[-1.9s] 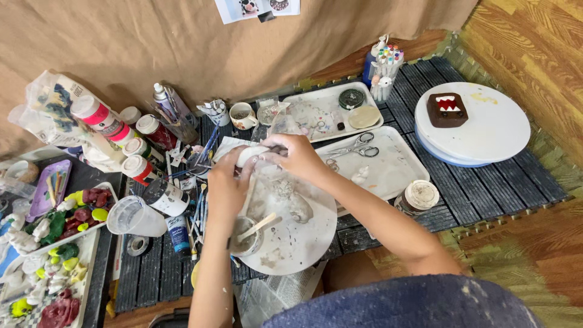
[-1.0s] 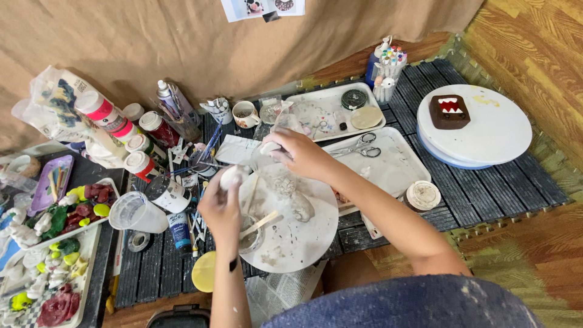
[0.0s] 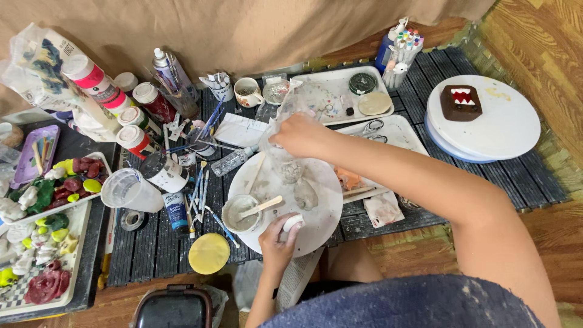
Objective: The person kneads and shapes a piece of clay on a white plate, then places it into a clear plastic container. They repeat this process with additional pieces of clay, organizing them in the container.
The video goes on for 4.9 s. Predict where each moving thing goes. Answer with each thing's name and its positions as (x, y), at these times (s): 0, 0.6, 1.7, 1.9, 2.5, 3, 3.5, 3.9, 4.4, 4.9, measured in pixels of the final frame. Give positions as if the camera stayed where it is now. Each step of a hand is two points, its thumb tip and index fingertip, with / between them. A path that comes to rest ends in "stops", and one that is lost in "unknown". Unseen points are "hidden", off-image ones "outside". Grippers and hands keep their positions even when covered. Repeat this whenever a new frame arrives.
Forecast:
small white clay chunk: (274, 141) hidden (278, 132) hidden hidden hidden hidden (293, 162) (289, 154) (291, 137)
left hand: (297, 225)/(294, 216) (289, 224)/(285, 214) stops
right hand: (289, 143)/(277, 142) (289, 145)/(280, 144) (292, 141)/(281, 134) (297, 141)/(283, 140) (299, 150)/(280, 149) (301, 146)/(285, 142) (298, 156)/(291, 153) (297, 167)/(293, 163) (293, 160)/(282, 151) (289, 145)/(287, 138)

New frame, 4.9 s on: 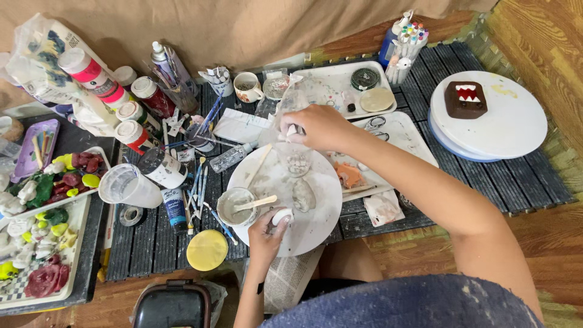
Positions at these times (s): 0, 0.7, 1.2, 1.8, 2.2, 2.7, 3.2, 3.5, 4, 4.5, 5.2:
white clay piece: (281, 216) (281, 216) (280, 216) (279, 215) (280, 215) (280, 214) (281, 215) (280, 215) (292, 177) (278, 119) (280, 124)
small white clay chunk: (293, 132) (286, 126) (281, 134) (290, 134) (289, 136) (288, 138) hidden hidden hidden hidden hidden
left hand: (287, 219)/(283, 208) (286, 219)/(282, 208) (286, 218)/(282, 207) (284, 218)/(281, 209) (285, 219)/(282, 209) (285, 218)/(281, 208) (285, 218)/(282, 207) (285, 218)/(281, 209) (292, 186)/(285, 168) (280, 123)/(275, 115) (278, 132)/(276, 114)
right hand: (291, 140)/(289, 133) (284, 133)/(284, 125) (290, 136)/(280, 131) (303, 140)/(290, 138) (293, 141)/(287, 135) (302, 139)/(286, 136) (300, 143)/(283, 138) (302, 142)/(292, 135) (305, 154)/(291, 143) (293, 121)/(284, 108) (289, 132)/(292, 117)

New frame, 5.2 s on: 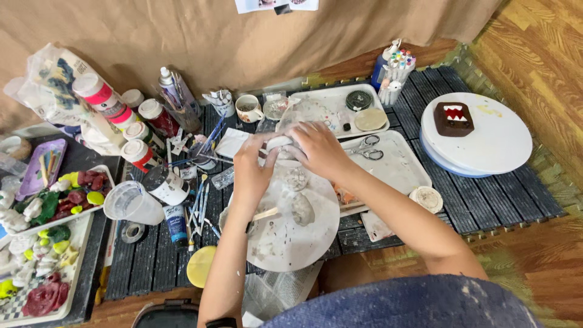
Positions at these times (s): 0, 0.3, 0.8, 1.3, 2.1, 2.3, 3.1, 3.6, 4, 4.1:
white clay piece: (279, 142) (277, 143) (280, 146) (276, 139) (260, 146) (265, 145) (311, 172) (307, 180) (305, 185) (307, 187)
clear plastic container: (291, 170) (291, 170) (291, 170) (291, 170) (291, 170) (291, 170) (326, 194) (326, 193) (321, 202) (321, 202)
left hand: (277, 149)/(276, 132) (280, 149)/(278, 132) (281, 151)/(281, 137) (276, 143)/(272, 132) (265, 147)/(260, 140) (266, 144)/(263, 138) (312, 178)/(311, 167) (310, 188)/(308, 176) (311, 192)/(307, 177) (314, 193)/(309, 177)
right hand: (288, 150)/(290, 135) (287, 152)/(283, 136) (291, 156)/(284, 144) (287, 145)/(286, 140) (286, 144)/(279, 132) (277, 152)/(274, 141) (327, 186)/(326, 181) (322, 194)/(320, 184) (325, 193)/(321, 177) (325, 191)/(322, 178)

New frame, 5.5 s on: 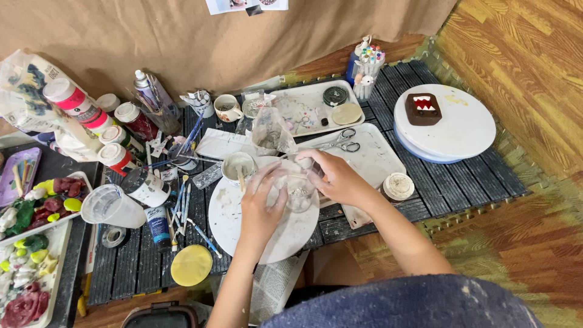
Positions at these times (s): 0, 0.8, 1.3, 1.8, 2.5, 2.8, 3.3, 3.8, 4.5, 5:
white clay piece: (273, 190) (283, 177) (277, 176) (284, 163) (287, 162) (288, 152) (296, 141) (301, 146) (290, 161) (292, 163)
left hand: (284, 189)/(283, 173) (286, 186)/(268, 163) (284, 186)/(269, 166) (288, 174)/(278, 154) (286, 171)/(282, 158) (284, 162)/(280, 144) (293, 145)/(299, 131) (291, 154)/(296, 138) (292, 172)/(286, 156) (292, 172)/(287, 158)
right hand: (307, 174)/(300, 159) (300, 176)/(297, 172) (293, 175)/(284, 164) (296, 169)/(287, 151) (297, 170)/(286, 151) (289, 159)/(285, 143) (303, 141)/(291, 136) (305, 144)/(292, 147) (295, 169)/(292, 150) (303, 173)/(299, 156)

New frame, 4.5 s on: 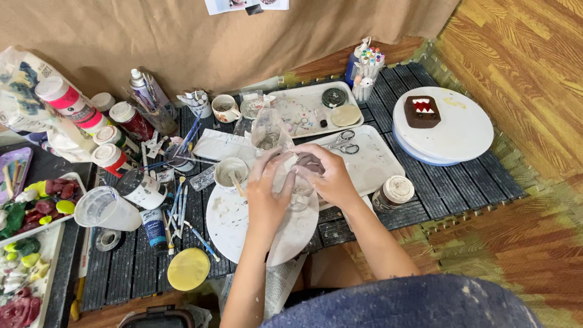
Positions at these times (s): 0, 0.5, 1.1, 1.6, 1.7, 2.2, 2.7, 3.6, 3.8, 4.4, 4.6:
white clay piece: (290, 162) (292, 164) (294, 166) (296, 172) (294, 175) (292, 172) (295, 166) (285, 167) (285, 161) (303, 145) (299, 145)
left hand: (292, 173)/(286, 157) (292, 174)/(287, 160) (293, 170)/(290, 158) (293, 179)/(293, 168) (293, 180)/(292, 170) (291, 184)/(285, 160) (298, 176)/(289, 155) (289, 171)/(281, 154) (292, 170)/(288, 155) (282, 183)/(271, 156) (299, 200)/(279, 162)
right hand: (295, 170)/(292, 150) (303, 174)/(298, 157) (300, 175)/(297, 155) (299, 182)/(299, 165) (298, 186)/(297, 169) (293, 182)/(298, 163) (301, 169)/(295, 151) (289, 166)/(282, 157) (290, 163)/(282, 158) (312, 141)/(296, 133) (296, 138)/(289, 141)

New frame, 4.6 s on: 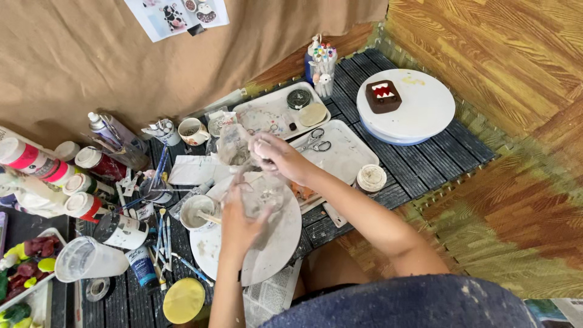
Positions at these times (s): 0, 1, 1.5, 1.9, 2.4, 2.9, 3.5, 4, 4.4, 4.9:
white clay piece: (262, 153) (252, 170) hidden hidden hidden hidden hidden hidden hidden hidden
clear plastic container: (259, 190) (256, 192) (211, 201) (128, 291) (166, 271) (167, 262) (181, 255) (191, 256) (189, 259) (202, 246)
grey clay lump: (263, 233) (263, 233) (263, 233) (263, 233) (270, 221) (276, 212) (294, 219) (283, 237) (296, 206) (272, 214)
left hand: (272, 205)/(246, 173) (273, 203)/(251, 184) (247, 214)/(206, 198) (171, 295)/(100, 297) (200, 279)/(141, 277) (203, 272)/(142, 275) (222, 255)/(192, 250) (229, 255)/(197, 249) (229, 256)/(196, 252) (238, 271)/(202, 257)
right hand: (257, 147)/(252, 151) (250, 164)/(246, 160) (268, 169)/(246, 156) (246, 259)/(231, 224) (252, 229)/(248, 214) (254, 206)/(260, 212) (275, 203)/(291, 222) (257, 230)/(271, 241) (291, 174)/(300, 198) (273, 218)/(261, 209)

